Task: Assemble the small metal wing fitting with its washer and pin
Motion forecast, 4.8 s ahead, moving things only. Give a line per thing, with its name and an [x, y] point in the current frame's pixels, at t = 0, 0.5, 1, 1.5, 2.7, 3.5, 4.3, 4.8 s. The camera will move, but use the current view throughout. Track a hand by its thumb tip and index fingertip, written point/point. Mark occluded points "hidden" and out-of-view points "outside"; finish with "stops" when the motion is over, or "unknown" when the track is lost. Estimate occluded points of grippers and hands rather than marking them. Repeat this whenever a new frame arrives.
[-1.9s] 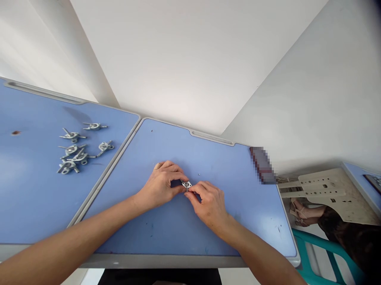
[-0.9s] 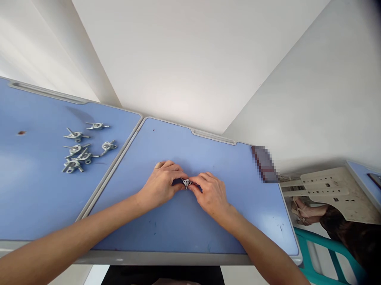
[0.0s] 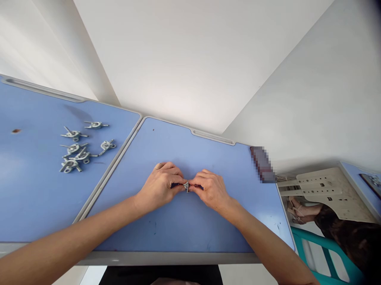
right hand: [189, 186]/[189, 187] [189, 187]/[190, 184] [192, 186]/[190, 186] [191, 184]/[190, 184] [183, 194]/[188, 194] [186, 194]/[188, 193] [190, 190]/[190, 188] [184, 194]/[188, 195]

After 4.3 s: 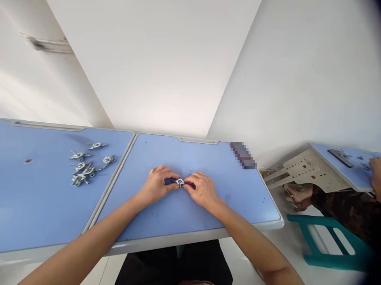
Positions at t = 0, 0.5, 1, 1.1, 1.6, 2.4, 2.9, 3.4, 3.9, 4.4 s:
left hand: [179, 183]/[180, 179] [175, 183]/[176, 182] [174, 182]/[175, 183] [174, 182]/[175, 183] [176, 187]/[178, 177] [179, 185]/[180, 183] [179, 187]/[180, 184] [179, 187]/[181, 183] [177, 187]/[180, 178] [159, 173]/[162, 167]
right hand: [185, 184]/[184, 183] [179, 188]/[183, 188] [184, 182]/[186, 187] [183, 182]/[185, 188] [184, 185]/[187, 191] [186, 185]/[186, 190] [195, 192]/[192, 192] [205, 199]/[202, 199] [183, 184]/[182, 181] [185, 189]/[186, 192]

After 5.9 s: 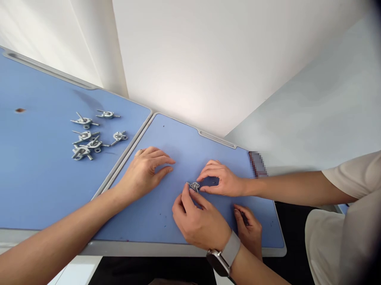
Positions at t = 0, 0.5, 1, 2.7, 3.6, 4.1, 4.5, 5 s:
left hand: [172, 165]/[174, 164] [173, 168]/[175, 166] [174, 170]/[174, 167] [184, 189]/[191, 175] stops
right hand: [190, 198]/[185, 198] [187, 201]/[184, 200] [184, 202]/[184, 200] [196, 241]/[181, 241] [192, 209]/[188, 204] [236, 214]/[235, 199] [235, 213]/[231, 201] [236, 212]/[235, 198]

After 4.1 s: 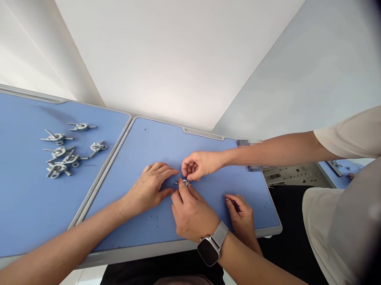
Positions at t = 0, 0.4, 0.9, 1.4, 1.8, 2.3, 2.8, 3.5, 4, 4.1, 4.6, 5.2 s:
small clear-handled screwdriver: hidden hidden hidden hidden hidden hidden hidden [210, 176] [203, 175] [203, 176] [198, 181] [231, 189]
left hand: [172, 186]/[179, 173] [172, 185]/[179, 173] [173, 185]/[179, 173] [172, 185]/[179, 174] [172, 186]/[180, 174] [171, 187]/[178, 174] [173, 189]/[179, 174] [187, 186]/[188, 179] [186, 185]/[189, 181] [186, 185]/[189, 181] [187, 184]/[189, 181] [184, 185]/[189, 178]

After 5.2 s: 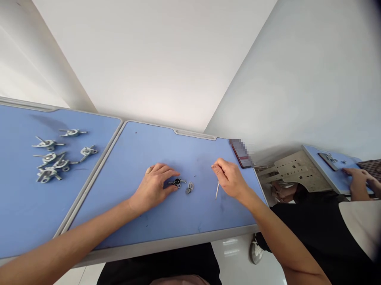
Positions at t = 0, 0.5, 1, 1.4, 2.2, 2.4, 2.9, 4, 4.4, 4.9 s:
oval metal washer plate: [189, 188] [189, 188] [189, 188] hidden hidden hidden hidden [196, 195] [193, 202] [181, 211]
small clear-handled screwdriver: [218, 185] [213, 192] [209, 198] [200, 187] [194, 201] [193, 202] hidden hidden hidden hidden
left hand: [175, 185]/[179, 177] [173, 186]/[178, 182] [174, 186]/[179, 181] [178, 187]/[182, 183] [171, 186]/[175, 177] [172, 185]/[177, 178] [172, 182]/[177, 179] [171, 186]/[175, 176] [174, 197]/[175, 193] [179, 206]/[174, 214]
right hand: [211, 167]/[214, 176] [192, 185]/[186, 187] [191, 185]/[192, 189] [182, 184]/[186, 186] [183, 180]/[185, 187] [181, 182]/[184, 188] [182, 181]/[183, 187] [194, 195]/[191, 193] [193, 200]/[193, 206] [186, 204]/[186, 204]

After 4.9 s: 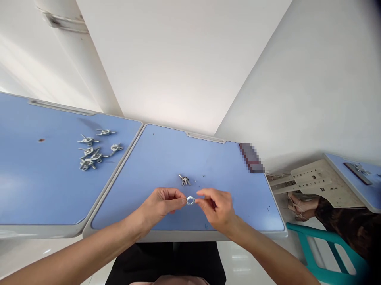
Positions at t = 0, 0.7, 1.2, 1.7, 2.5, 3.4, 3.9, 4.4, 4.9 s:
oval metal washer plate: [190, 200] [187, 182] [185, 179] stops
tiny metal pin: [195, 182] [195, 182] [195, 182] [195, 182] [195, 182] [195, 182] [191, 180] [188, 178] hidden
left hand: [188, 200]/[184, 208] [176, 177]/[182, 176] [178, 183]/[184, 175] [184, 180]/[185, 179] stops
right hand: [195, 200]/[194, 200] [193, 183]/[190, 188] [189, 178]/[190, 182] [191, 185]/[191, 185] [192, 185]/[191, 187] [207, 180]/[204, 183] [198, 181]/[196, 185] [189, 180]/[186, 182] [192, 179]/[191, 184]

